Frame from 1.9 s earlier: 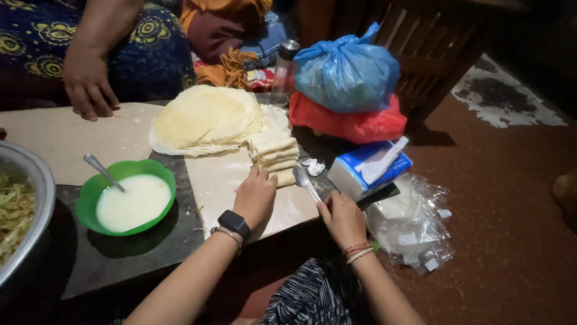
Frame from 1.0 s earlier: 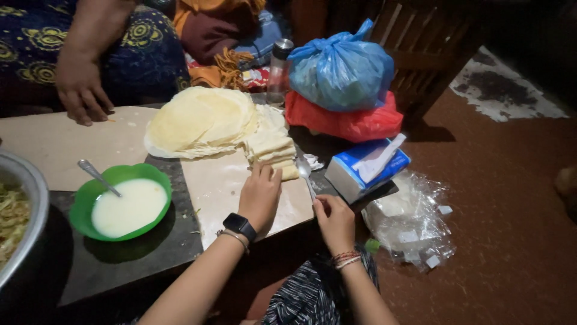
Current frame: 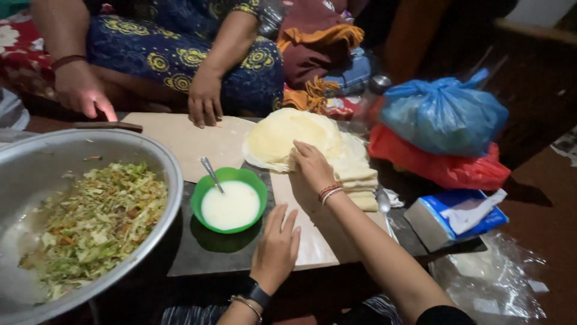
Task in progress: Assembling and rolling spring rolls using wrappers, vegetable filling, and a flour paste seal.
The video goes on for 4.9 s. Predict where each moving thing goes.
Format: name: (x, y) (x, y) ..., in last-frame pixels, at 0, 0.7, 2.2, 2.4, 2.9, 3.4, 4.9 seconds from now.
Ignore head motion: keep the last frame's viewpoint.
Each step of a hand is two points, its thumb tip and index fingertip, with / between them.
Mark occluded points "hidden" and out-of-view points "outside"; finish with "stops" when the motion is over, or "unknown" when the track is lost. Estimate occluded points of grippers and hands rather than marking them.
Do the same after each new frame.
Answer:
thin round spring roll wrapper: (292, 135) (282, 154) (334, 236) (315, 228) (312, 224) (309, 205) (310, 212)
left hand: (298, 229)/(294, 212) (296, 230)/(292, 215) (317, 255)/(316, 246) (295, 245)/(293, 234) (281, 237)/(287, 221) (326, 242)/(334, 213) (293, 251)/(288, 231)
right hand: (298, 163)/(293, 153) (298, 151)/(296, 144) (359, 262)/(360, 250) (337, 254)/(339, 242) (334, 256)/(332, 243) (325, 244)/(323, 239) (332, 248)/(333, 254)

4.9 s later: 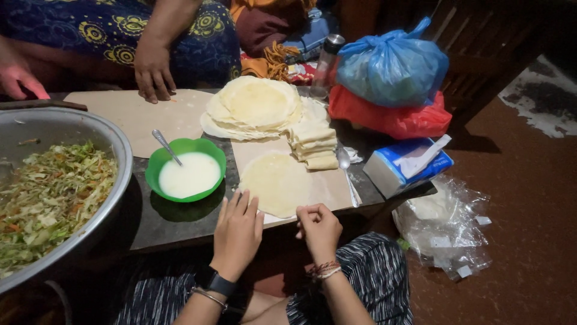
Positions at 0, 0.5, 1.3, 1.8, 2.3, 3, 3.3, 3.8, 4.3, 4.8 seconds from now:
pinch of shredded vegetable filling: hidden hidden hidden hidden hidden (65, 145) (100, 136) (260, 166) (271, 195) (279, 193)
left hand: (260, 214)/(254, 197) (264, 221)/(261, 201) outside outside outside outside outside (165, 195)/(165, 177) (245, 196)/(250, 185) (272, 201)/(272, 181)
right hand: (300, 208)/(302, 214) (288, 214)/(287, 207) (111, 156)/(98, 151) (69, 158)/(55, 156) (63, 168)/(55, 172) (66, 133)/(60, 131) (106, 119)/(101, 117) (267, 156)/(263, 153) (279, 195)/(277, 189) (288, 199)/(282, 182)

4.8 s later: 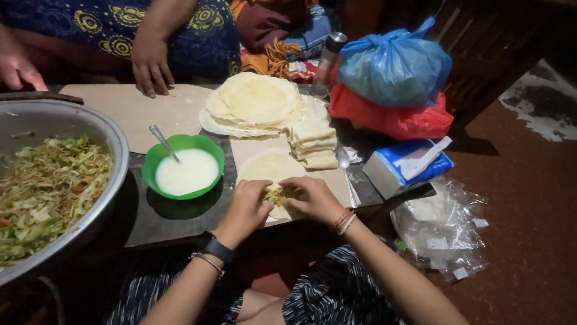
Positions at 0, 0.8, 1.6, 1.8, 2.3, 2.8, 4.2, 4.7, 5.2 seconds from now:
left hand: (270, 204)/(270, 183) (274, 203)/(274, 193) (270, 205)/(268, 185) (272, 205)/(269, 181) (279, 199)/(276, 173) (258, 210)/(254, 199) (253, 210)/(252, 198) (269, 201)/(264, 195) (270, 204)/(267, 194)
right hand: (286, 201)/(280, 184) (291, 192)/(288, 186) (301, 170)/(297, 164) (287, 188)/(285, 183) (293, 179)/(289, 174) (226, 158)/(221, 150) (193, 166)/(185, 153) (284, 193)/(279, 187) (276, 196)/(280, 195)

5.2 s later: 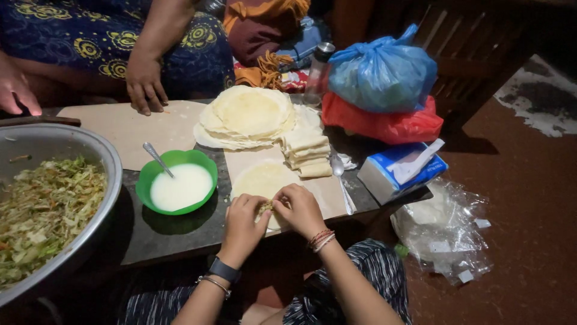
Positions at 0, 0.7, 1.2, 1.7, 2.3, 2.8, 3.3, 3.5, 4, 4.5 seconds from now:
left hand: (269, 212)/(265, 202) (265, 208)/(264, 199) (266, 212)/(267, 199) (262, 224)/(262, 214) (264, 214)/(262, 210) (264, 213)/(261, 210) (261, 184)/(259, 182) (262, 179)/(258, 177) (260, 179)/(257, 178) (279, 205)/(277, 188)
right hand: (275, 203)/(278, 202) (284, 197)/(280, 192) (285, 207)/(281, 192) (302, 212)/(297, 205) (294, 217)/(298, 198) (292, 215)/(288, 195) (285, 189)/(287, 187) (283, 184)/(287, 183) stops

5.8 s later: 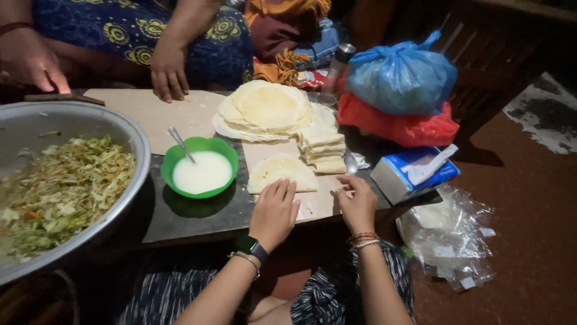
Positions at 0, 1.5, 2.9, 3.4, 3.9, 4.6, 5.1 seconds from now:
metal spoon: (352, 169) (357, 178) (204, 158) (211, 158) (208, 159) (204, 166) (213, 169)
thin round spring roll wrapper: (282, 173) (284, 175) (296, 172) (299, 168) stops
left hand: (298, 202)/(293, 183) (299, 204)/(294, 183) (304, 200)/(296, 180) (298, 199)/(291, 181) (252, 222)/(248, 205) (249, 231)/(246, 216) (288, 202)/(286, 189)
right hand: (339, 190)/(339, 181) (363, 204)/(375, 212) (235, 166)/(233, 159) (253, 158)/(246, 156) (249, 163)/(243, 158) (246, 166)/(241, 161) (255, 164)/(248, 162)

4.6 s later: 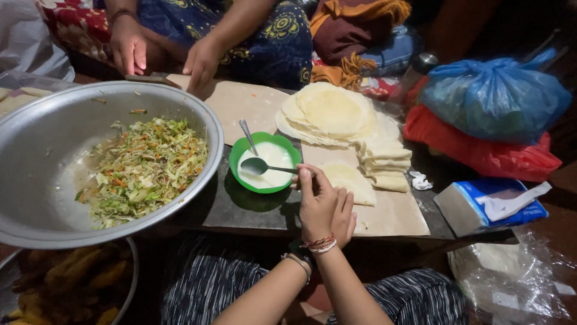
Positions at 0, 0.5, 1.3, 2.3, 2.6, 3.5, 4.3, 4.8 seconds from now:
metal spoon: (267, 167) (273, 171) (345, 173) (334, 175) (348, 169) (281, 170) (331, 161) (346, 185)
thin round spring roll wrapper: (350, 182) (352, 183) (338, 186) (339, 184) (339, 183) (354, 186) (333, 181) (336, 184)
left hand: (289, 234)/(289, 219) (333, 212)/(332, 198) (351, 215)/(347, 192) (351, 215)/(348, 193) (351, 215)/(348, 194) (355, 217)/(350, 193) (348, 214)/(345, 197) (350, 216)/(346, 197)
right hand: (303, 172)/(298, 166) (311, 171)/(304, 167) (391, 170)/(381, 169) (377, 171)/(367, 170) (382, 171)/(372, 171) (320, 165)/(311, 163) (377, 168)/(368, 165) (388, 189)/(379, 187)

